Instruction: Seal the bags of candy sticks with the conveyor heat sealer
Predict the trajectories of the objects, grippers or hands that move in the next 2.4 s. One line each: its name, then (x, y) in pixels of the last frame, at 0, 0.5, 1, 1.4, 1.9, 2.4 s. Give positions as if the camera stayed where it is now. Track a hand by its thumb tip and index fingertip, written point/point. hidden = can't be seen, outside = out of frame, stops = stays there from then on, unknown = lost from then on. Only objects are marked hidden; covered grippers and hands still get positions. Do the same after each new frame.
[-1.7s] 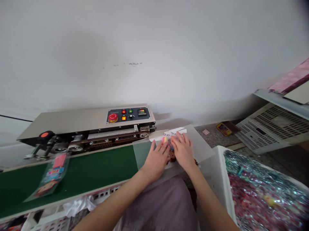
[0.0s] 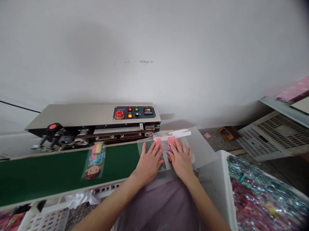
bag of pink candy sticks: (157, 152) (118, 157) (118, 157) (118, 157) hidden hidden
bag of pink candy sticks: (171, 150) (166, 151) (160, 153) (158, 167) (167, 180) hidden
bag of yellow and pastel candy sticks: hidden (175, 153) (175, 152) (167, 150) (165, 150) (158, 150)
left hand: (163, 158)/(165, 147) (167, 155)/(165, 146) (161, 161)/(163, 149) (160, 176)/(163, 163) (173, 195)/(174, 175) (171, 194)/(175, 175)
right hand: (170, 151)/(169, 140) (178, 141)/(176, 139) (175, 146)/(172, 140) (164, 146)/(164, 137) (160, 151)/(161, 141) (149, 148)/(155, 141)

